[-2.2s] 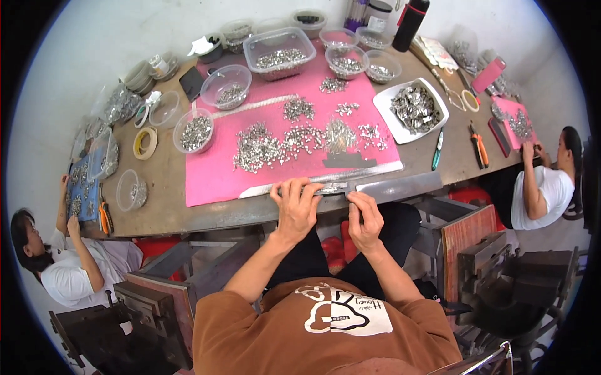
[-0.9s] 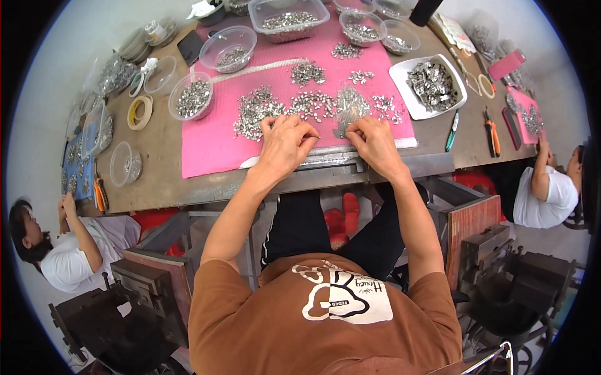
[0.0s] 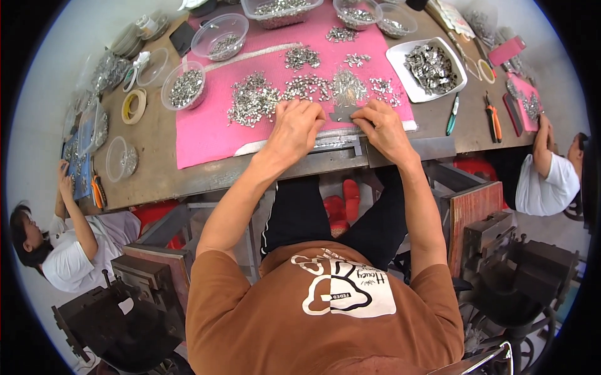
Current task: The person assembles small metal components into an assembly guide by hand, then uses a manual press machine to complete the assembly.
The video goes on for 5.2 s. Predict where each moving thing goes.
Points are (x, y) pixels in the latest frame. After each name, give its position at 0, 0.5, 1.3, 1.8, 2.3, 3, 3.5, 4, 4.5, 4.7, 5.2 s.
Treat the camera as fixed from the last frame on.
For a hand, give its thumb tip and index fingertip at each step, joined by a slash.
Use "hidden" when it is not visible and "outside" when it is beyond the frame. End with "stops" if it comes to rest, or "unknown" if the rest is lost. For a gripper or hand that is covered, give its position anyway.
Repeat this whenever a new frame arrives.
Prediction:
left hand: (321, 121)/(320, 119) (336, 141)/(334, 137) (338, 119)/(339, 115) (330, 122)/(328, 121) (327, 139)/(324, 138) (329, 140)/(328, 137) (329, 144)/(329, 140) (329, 148)/(330, 142) (326, 124)/(344, 100) (329, 119)/(337, 109) (337, 116)/(335, 111)
right hand: (357, 120)/(358, 118) (363, 120)/(367, 118) (344, 139)/(347, 137) (340, 143)/(343, 139) (341, 142)/(344, 139) (353, 135)/(350, 128) (353, 135)/(351, 129) (357, 132)/(353, 126) (360, 126)/(354, 104) (366, 123)/(362, 109) (352, 108)/(349, 103)

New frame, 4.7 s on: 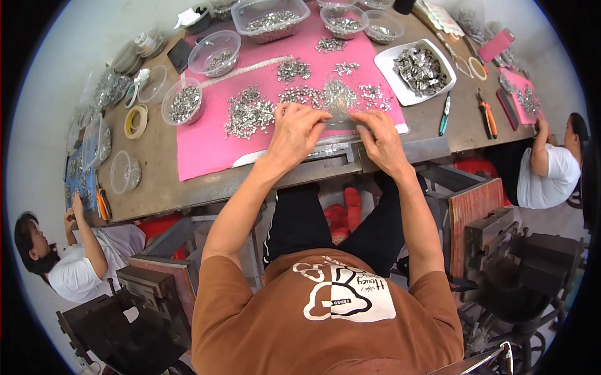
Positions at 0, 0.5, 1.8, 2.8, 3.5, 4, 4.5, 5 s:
left hand: (322, 128)/(328, 118) (330, 125)/(328, 120) (310, 136)/(308, 132) (324, 149)/(323, 145) (326, 155)/(324, 145) (321, 159)/(324, 141) stops
right hand: (358, 130)/(353, 116) (344, 116)/(340, 111) (340, 147)/(340, 144) (348, 146)/(344, 140) (334, 126)/(337, 123) (342, 127)/(343, 125) (337, 146)/(337, 142) (336, 145)/(337, 142)

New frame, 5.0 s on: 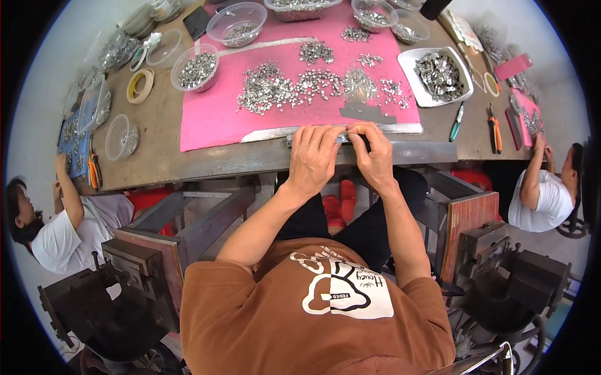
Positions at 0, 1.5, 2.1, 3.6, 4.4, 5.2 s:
left hand: (335, 147)/(340, 126) (335, 146)/(339, 128) (336, 154)/(342, 133) (294, 107)/(291, 103) stops
right hand: (351, 134)/(353, 132) (350, 140)/(349, 136) (350, 46)/(353, 45) (370, 122)/(372, 120) (360, 140)/(362, 135) (360, 138)/(363, 136)

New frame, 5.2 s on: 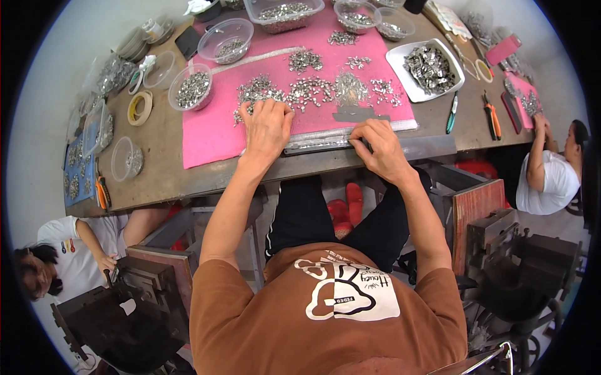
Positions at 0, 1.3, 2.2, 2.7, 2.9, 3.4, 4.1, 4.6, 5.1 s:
pinch of small silver metal components: hidden hidden (260, 81) (315, 119) (309, 121) stops
left hand: (291, 114)/(287, 113) (299, 62)/(297, 62) (260, 83)/(261, 80) (310, 120)/(315, 115) (296, 117)/(304, 112) (284, 123)/(292, 115) (285, 131)/(285, 127) (296, 144)/(296, 140) (302, 149)/(300, 145)
right hand: (355, 140)/(358, 138) (371, 138)/(367, 134) (372, 134)/(369, 130) (365, 126)/(362, 122) (330, 125)/(331, 119) (335, 125)/(339, 121) (322, 141)/(325, 139) (315, 145)/(316, 141) (314, 147)/(315, 142)

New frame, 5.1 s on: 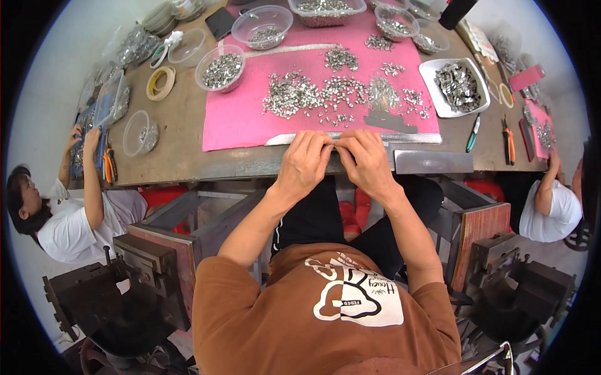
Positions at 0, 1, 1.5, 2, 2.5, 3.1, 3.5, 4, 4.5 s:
left hand: (328, 147)/(328, 143) (325, 122)/(322, 119) (324, 126)/(324, 123) (334, 143)/(334, 139) (336, 146)/(336, 141) (335, 146)/(336, 140) (334, 152)/(335, 139) (334, 150)/(330, 144) (328, 141)/(326, 135)
right hand: (341, 147)/(343, 142) (357, 118)/(358, 115) (350, 145)/(353, 142) (347, 146)/(349, 142) (351, 126)/(351, 121) (357, 140)/(360, 138) (353, 144)/(355, 141) (352, 144)/(355, 143) (353, 151)/(351, 143)

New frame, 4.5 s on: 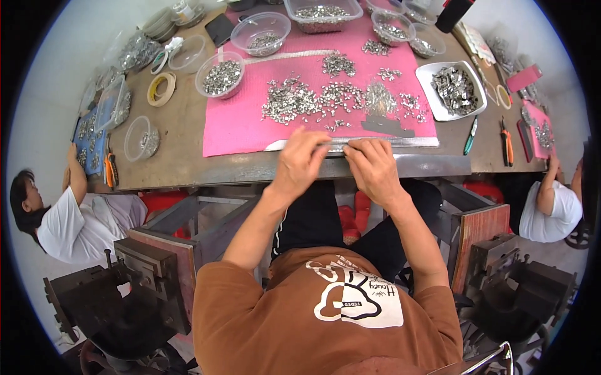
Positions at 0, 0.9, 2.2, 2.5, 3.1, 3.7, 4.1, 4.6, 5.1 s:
left hand: (326, 146)/(323, 140) (343, 145)/(342, 142) (342, 152)/(345, 145) (326, 129)/(326, 125) (328, 122)/(325, 120) (327, 121)/(327, 119) (349, 145)/(350, 142) (350, 149)/(352, 144) (346, 156)/(351, 143)
right hand: (351, 155)/(348, 147) (357, 150)/(360, 146) (351, 122)/(352, 119) (364, 120)/(365, 116) (363, 125)/(365, 122) (360, 128)/(361, 125) (361, 128)/(364, 124) (366, 146)/(369, 143) (363, 150)/(366, 147)

